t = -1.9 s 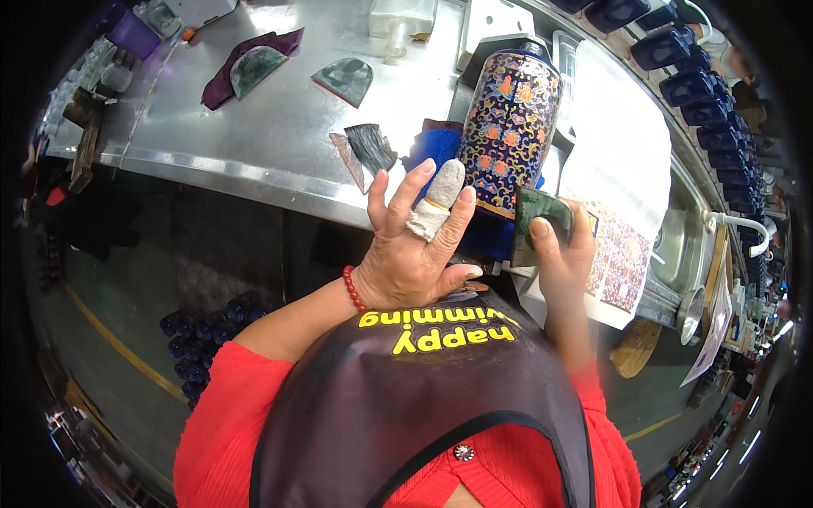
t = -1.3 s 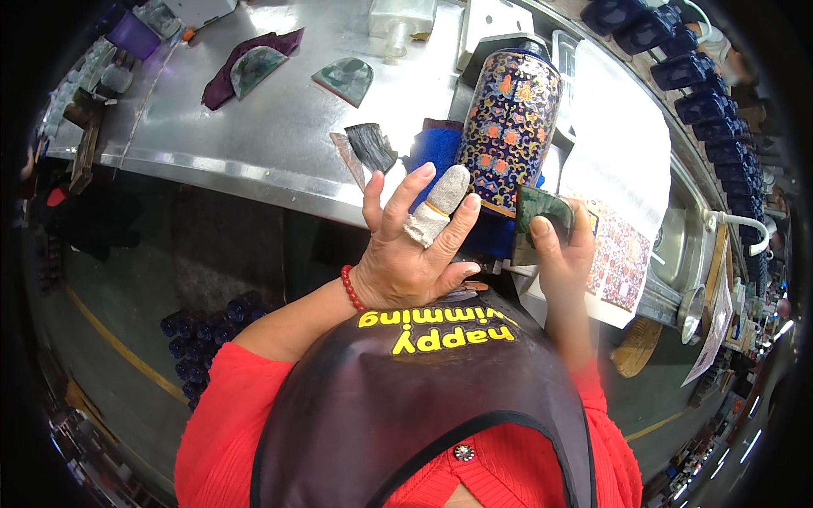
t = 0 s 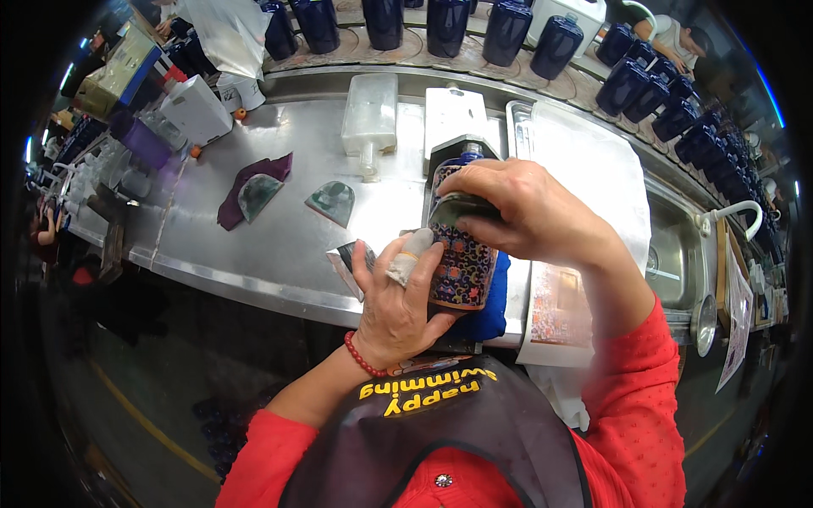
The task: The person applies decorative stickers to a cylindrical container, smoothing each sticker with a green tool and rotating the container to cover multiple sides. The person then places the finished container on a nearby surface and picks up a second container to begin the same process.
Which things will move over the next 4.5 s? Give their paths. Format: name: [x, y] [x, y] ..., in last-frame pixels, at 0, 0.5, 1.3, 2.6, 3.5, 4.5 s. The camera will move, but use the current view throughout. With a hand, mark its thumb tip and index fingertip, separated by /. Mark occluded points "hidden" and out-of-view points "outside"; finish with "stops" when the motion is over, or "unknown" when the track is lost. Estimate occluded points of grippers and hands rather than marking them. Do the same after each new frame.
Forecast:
dark blue bottle with ornate decal: [462, 241] [467, 228] [465, 222] [465, 219] [465, 224] [466, 226]
green scraper: [462, 210] [481, 201] [509, 189] [508, 240] [505, 275] [511, 220]
left hand: [457, 313]/[437, 243] [470, 275]/[439, 174] [484, 265]/[445, 164] [474, 312]/[439, 203] [470, 342]/[439, 234] [469, 293]/[445, 199]
right hand: [477, 194]/[464, 168] [496, 237]/[494, 188] [476, 224]/[475, 169] [474, 282]/[467, 222] [474, 310]/[465, 252] [478, 259]/[473, 198]

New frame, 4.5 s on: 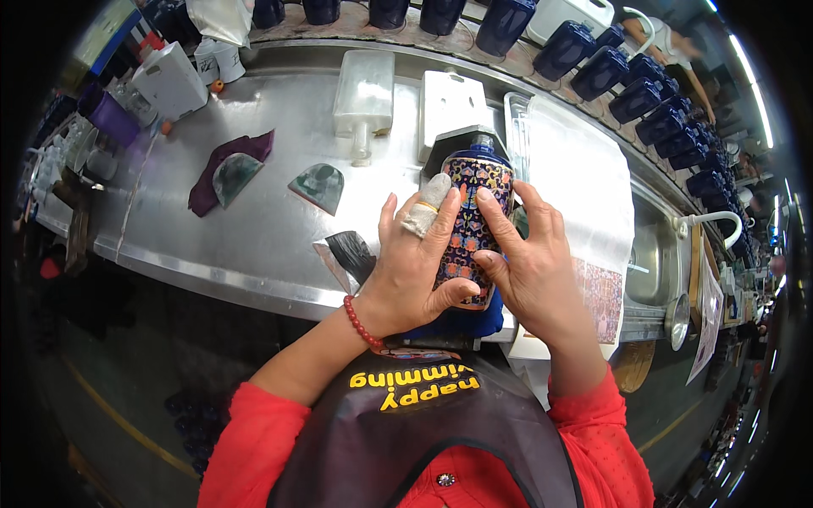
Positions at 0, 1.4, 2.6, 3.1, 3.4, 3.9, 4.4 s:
green scraper: [520, 221] [520, 194] hidden [519, 195] [537, 200] [547, 223] [562, 228]
left hand: [477, 297]/[451, 193] [486, 269]/[451, 164] [468, 293]/[469, 194] [468, 272]/[451, 184] [284, 234]/[333, 80] [536, 360]/[544, 276] [533, 355]/[542, 283]
right hand: [480, 257]/[483, 196] [476, 232]/[490, 169] [492, 227]/[514, 159] [483, 229]/[488, 173] [499, 237]/[510, 180] [509, 254]/[523, 203] [522, 259]/[539, 210]

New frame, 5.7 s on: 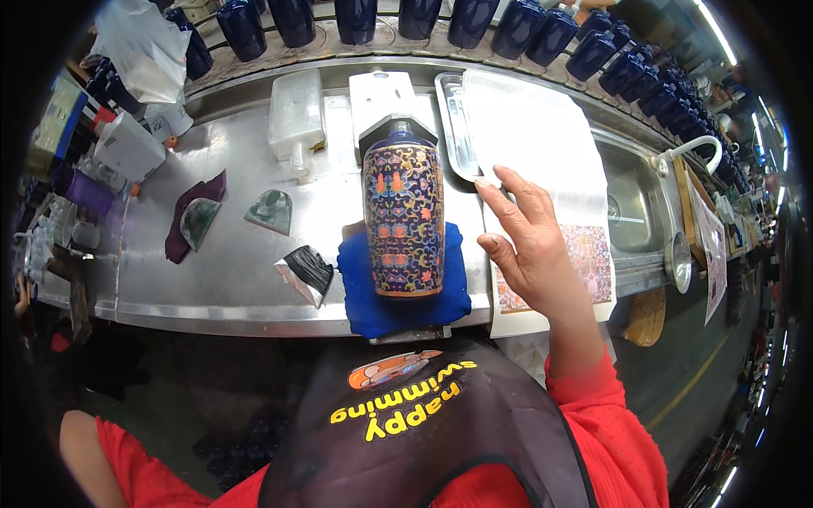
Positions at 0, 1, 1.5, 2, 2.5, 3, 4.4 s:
green scraper: [507, 194] [503, 206] [491, 218] [404, 282] [477, 187] [453, 195] [452, 214]
right hand: [475, 236]/[480, 183] [473, 249]/[477, 196] [476, 231]/[480, 184] [418, 260]/[396, 250] [480, 209]/[462, 172] [427, 234]/[410, 182] [428, 255]/[411, 203]

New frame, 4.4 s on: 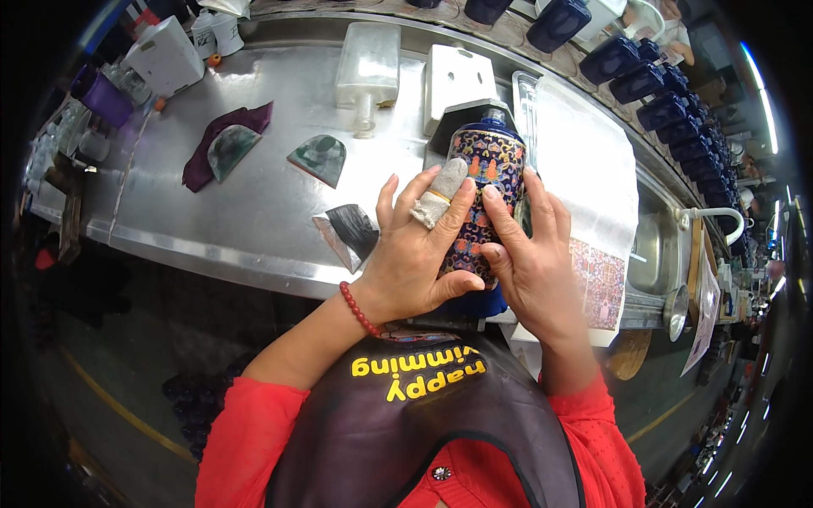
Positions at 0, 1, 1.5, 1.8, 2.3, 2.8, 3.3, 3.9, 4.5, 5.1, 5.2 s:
green scraper: [523, 216] [520, 236] [519, 238] [523, 227] [530, 221] [526, 117] [486, 247] [488, 259] [466, 271] [475, 259] [486, 267]
left hand: [484, 293]/[467, 185] [473, 303]/[465, 206] [469, 308]/[465, 213] [465, 322]/[468, 234] [463, 335]/[481, 308] [459, 284]/[457, 218] [464, 292]/[445, 212] [462, 287]/[441, 208] [456, 292]/[438, 214] [450, 281]/[433, 209] [452, 278]/[432, 209]
right hand: [485, 248]/[488, 194] [483, 267]/[485, 211] [484, 269]/[486, 214] [486, 267]/[498, 209] [518, 231]/[528, 199] [507, 152]/[511, 133] [494, 242]/[493, 227] [495, 248]/[492, 226] [486, 269]/[487, 266] [496, 244]/[496, 235] [499, 249]/[494, 235]

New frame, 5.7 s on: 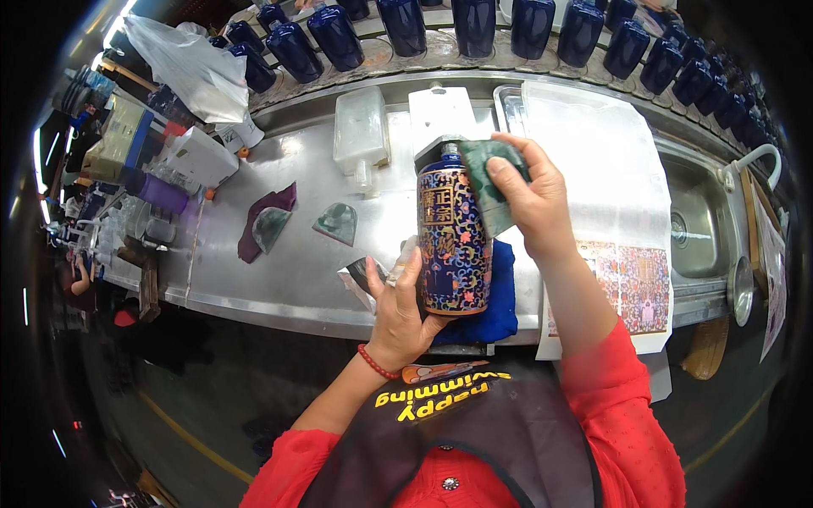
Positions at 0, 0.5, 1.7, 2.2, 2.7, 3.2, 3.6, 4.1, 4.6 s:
green scraper: [492, 180] [509, 204] [480, 268] [498, 273] [482, 318] [462, 352] [463, 269] [455, 266] [471, 187]
left hand: [460, 314]/[417, 251] [468, 313]/[421, 246] [459, 303]/[419, 230] [463, 305]/[414, 229] [464, 299]/[409, 224] [469, 300]/[412, 224] [471, 302]/[418, 229] [466, 304]/[411, 237] [464, 303]/[411, 241]
right hand: [505, 165]/[501, 145] [510, 206]/[511, 185] [502, 293]/[489, 280] [499, 314]/[484, 300] [492, 326]/[470, 310] [489, 326]/[464, 320] [476, 266]/[464, 251] [468, 269]/[455, 250] [478, 224]/[472, 204]

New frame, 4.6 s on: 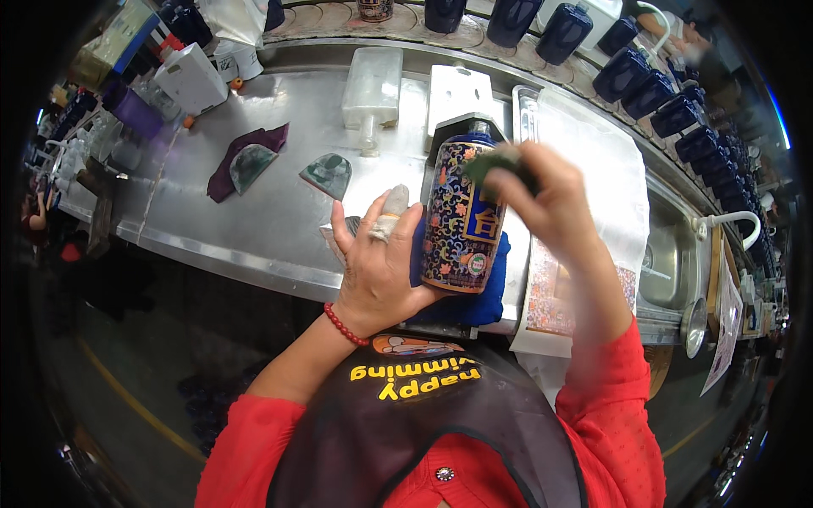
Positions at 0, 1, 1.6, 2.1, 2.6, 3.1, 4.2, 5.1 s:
dark blue bottle with ornate decal: [465, 210] [465, 207] [465, 207] [466, 208] [461, 208] [451, 230] [433, 273] [446, 252]
green scraper: [498, 169] [507, 191] [514, 244] [455, 318] [482, 291] [517, 235] [491, 241] [503, 273]
left hand: [454, 283]/[418, 208] [453, 285]/[420, 210] [460, 290]/[425, 206] [454, 302]/[424, 204] [425, 110]/[453, 134] [470, 131]/[468, 148] [414, 183]/[419, 171] [457, 151]/[469, 144]
right hand: [495, 206]/[496, 184] [505, 214]/[508, 191] [509, 269]/[511, 240] [480, 322]/[469, 308] [487, 309]/[485, 292] [522, 230]/[520, 220] [469, 267]/[455, 233] [451, 334]/[481, 269]

